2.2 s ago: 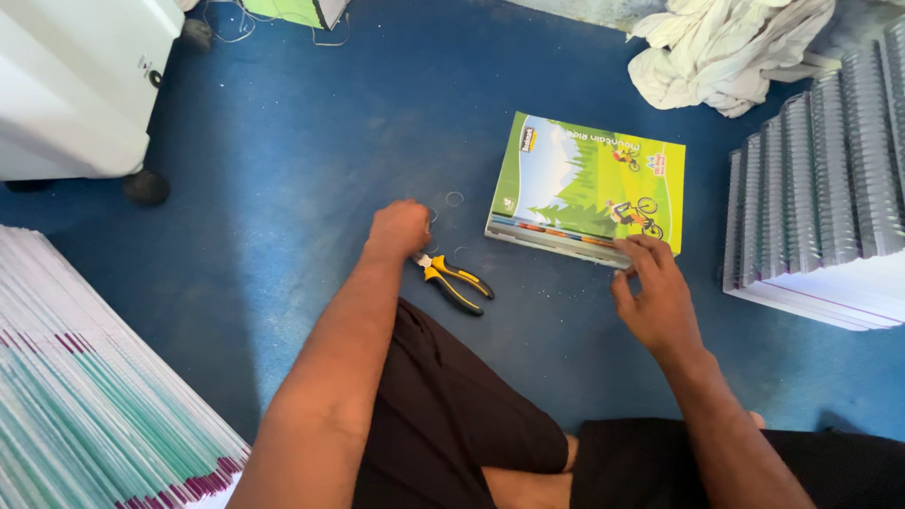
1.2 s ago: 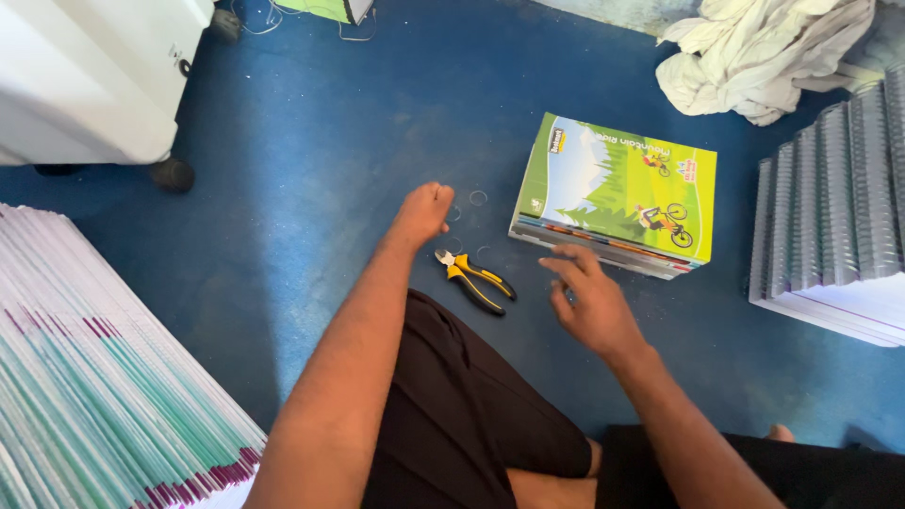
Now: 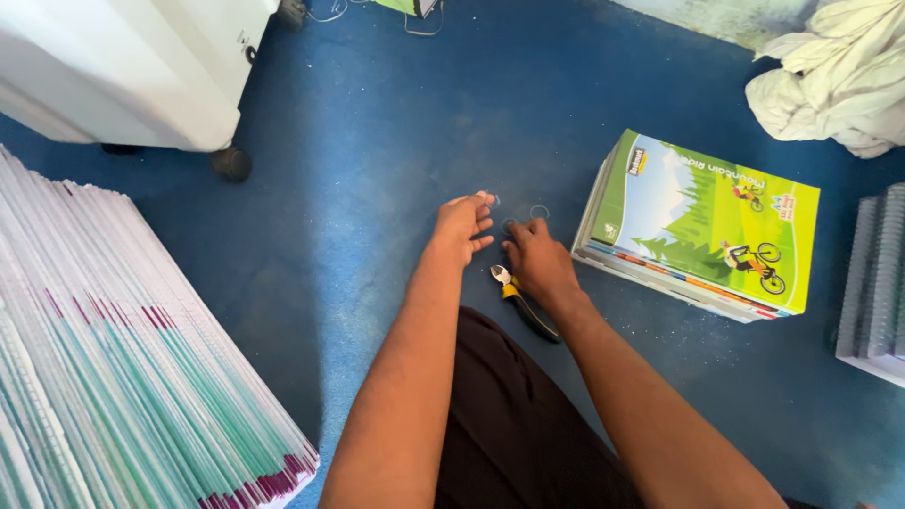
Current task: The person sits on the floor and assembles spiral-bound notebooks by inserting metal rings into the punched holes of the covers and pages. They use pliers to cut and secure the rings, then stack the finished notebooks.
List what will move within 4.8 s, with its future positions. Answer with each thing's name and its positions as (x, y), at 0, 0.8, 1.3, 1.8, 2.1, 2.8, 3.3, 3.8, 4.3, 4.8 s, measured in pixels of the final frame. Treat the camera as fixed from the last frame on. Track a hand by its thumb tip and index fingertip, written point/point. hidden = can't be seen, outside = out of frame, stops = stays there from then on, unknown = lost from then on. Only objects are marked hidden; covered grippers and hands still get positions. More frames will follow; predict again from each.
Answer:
bunch of thin wire rings: (491, 199) (490, 201) (496, 203) (501, 201) (502, 203) (505, 208) (507, 212) (510, 213) (503, 212) hidden
left hand: (483, 193)/(491, 197) (492, 200)/(489, 203) (498, 199)/(501, 212) (502, 200)/(501, 203) (490, 186)/(501, 206) (498, 199)/(506, 208) (507, 209)/(510, 212) (512, 216)/(510, 217) (506, 214)/(502, 216) (511, 215)/(496, 236)
right hand: (507, 245)/(510, 226) (515, 244)/(523, 234) (513, 224)/(517, 221) (509, 224)/(513, 220) (514, 260)/(525, 255) (525, 215)/(526, 219) (520, 201)/(516, 204) (531, 198)/(524, 196) (536, 241)/(538, 213) (540, 233)/(533, 210)

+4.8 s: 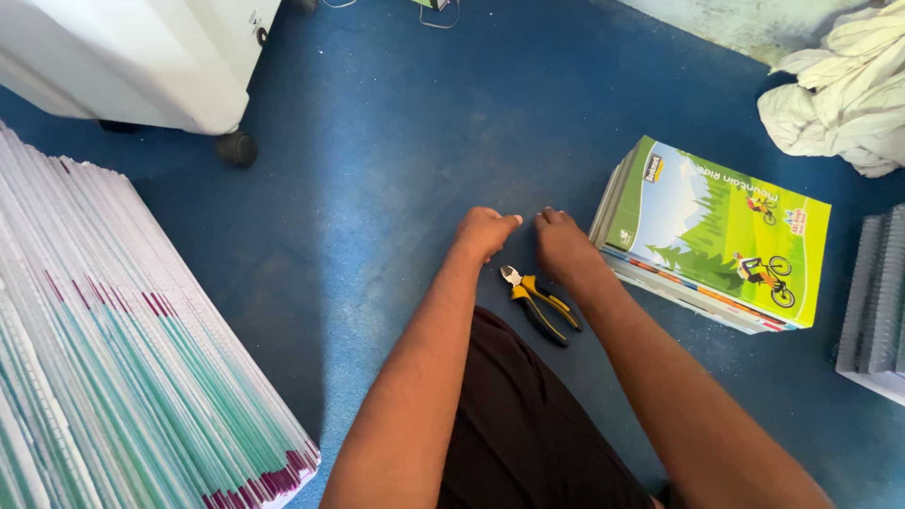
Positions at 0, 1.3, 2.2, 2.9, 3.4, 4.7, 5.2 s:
left hand: (519, 217)/(503, 238) (522, 219)/(521, 236) (532, 207)/(542, 225) (527, 221)/(530, 211) (527, 227)/(531, 202) (527, 229)/(530, 215) (683, 231)/(691, 216)
right hand: (546, 237)/(540, 213) (562, 283)/(561, 276) (546, 224)/(534, 213) (587, 248)/(582, 229) (667, 251)/(660, 231) outside outside

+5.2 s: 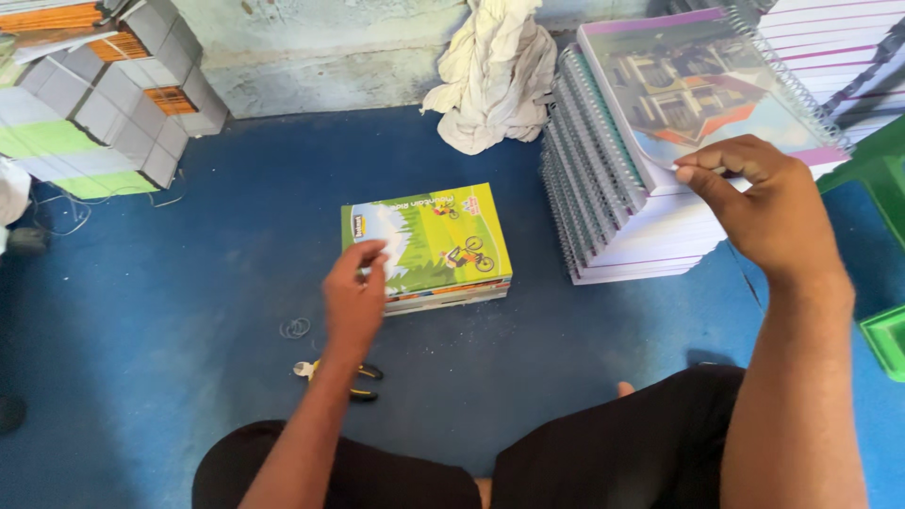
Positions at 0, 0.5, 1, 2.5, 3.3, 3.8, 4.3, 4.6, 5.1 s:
spiral notebook with purple house cover: (703, 93) (707, 90) (735, 91) (742, 82) (734, 83) (736, 87) (733, 85) stops
left hand: (381, 263)/(383, 248) (613, 212)/(621, 174) (666, 222)/(691, 175) (647, 235)/(642, 152) (651, 235)/(677, 162) (651, 247)/(686, 203) (646, 250)/(680, 208) stops
right hand: (684, 173)/(689, 163) (814, 111)/(807, 115) (899, 107)/(876, 115) (702, 190)/(710, 162) (712, 156)/(723, 142) (763, 113)/(773, 109) (767, 117)/(772, 108) (775, 115)/(781, 108) (777, 113)/(784, 109)

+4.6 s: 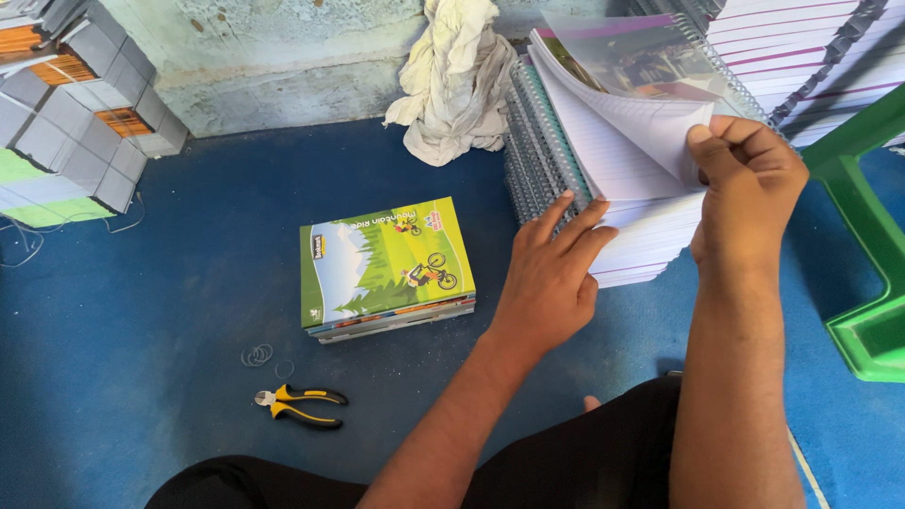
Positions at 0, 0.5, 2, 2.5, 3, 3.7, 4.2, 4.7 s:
spiral notebook with purple house cover: (651, 103) (650, 103) (645, 107) (656, 110) (648, 106) (643, 90) (646, 85) (636, 104)
left hand: (582, 270)/(609, 232) (582, 272)/(609, 233) (585, 272)/(608, 204) (594, 254)/(613, 189) (577, 250)/(599, 193) (579, 256)/(597, 195) (583, 202)/(578, 184) (593, 134)/(554, 158)
right hand: (698, 133)/(703, 126) (698, 131)/(705, 127) (731, 122)/(738, 125) (753, 113)/(762, 119) (656, 154)/(664, 150) (626, 192)/(623, 181) (615, 205)/(616, 190) (729, 109)/(740, 92)

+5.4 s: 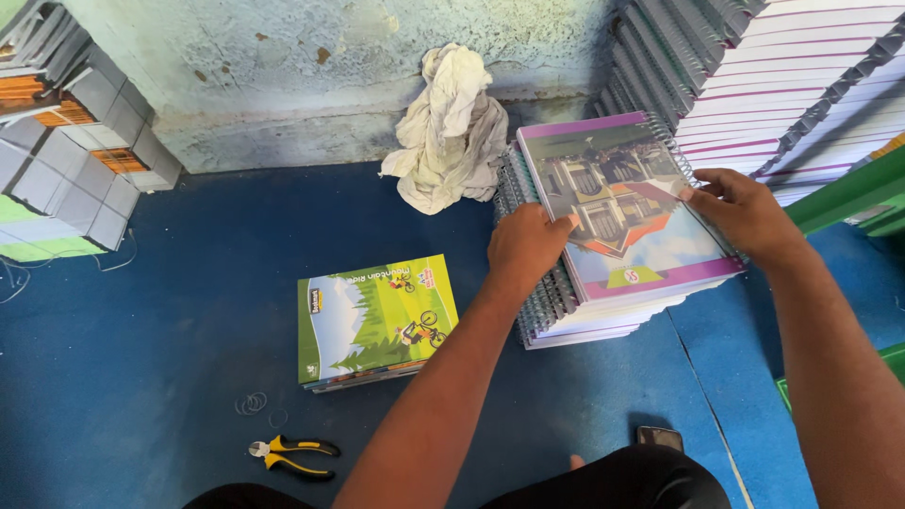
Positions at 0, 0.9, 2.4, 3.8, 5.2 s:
left hand: (573, 219)/(555, 229) (572, 219)/(548, 239) (536, 292)/(525, 282) (513, 262)/(525, 269) (576, 205)/(523, 193)
right hand: (687, 195)/(689, 181) (688, 192)/(698, 172) (644, 225)/(650, 215) stops

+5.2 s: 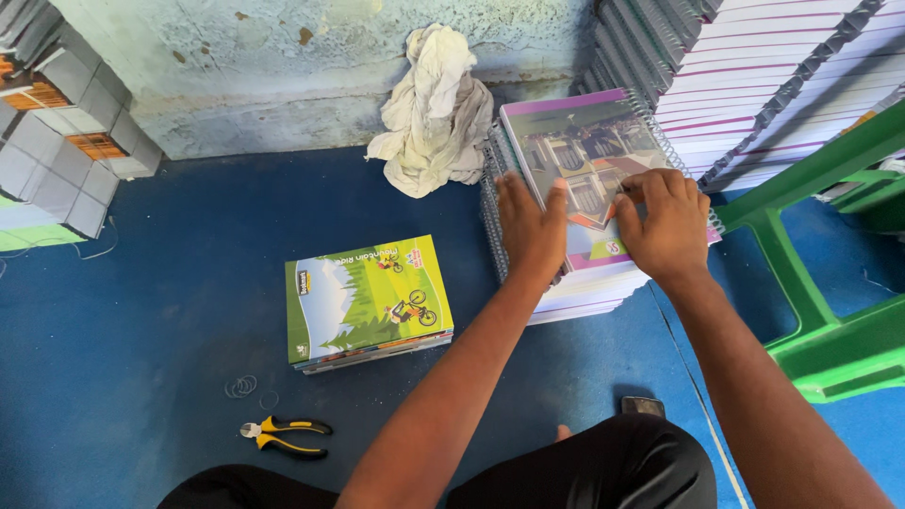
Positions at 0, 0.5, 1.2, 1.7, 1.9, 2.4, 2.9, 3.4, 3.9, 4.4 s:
left hand: (559, 181)/(507, 172) (558, 166)/(512, 148) (509, 185)/(494, 172) (501, 182)/(495, 169) (504, 175)/(495, 167) (505, 175)/(495, 164) (493, 198)/(491, 179) (489, 210)/(495, 191) (489, 235)/(495, 219) (492, 261)/(495, 249)

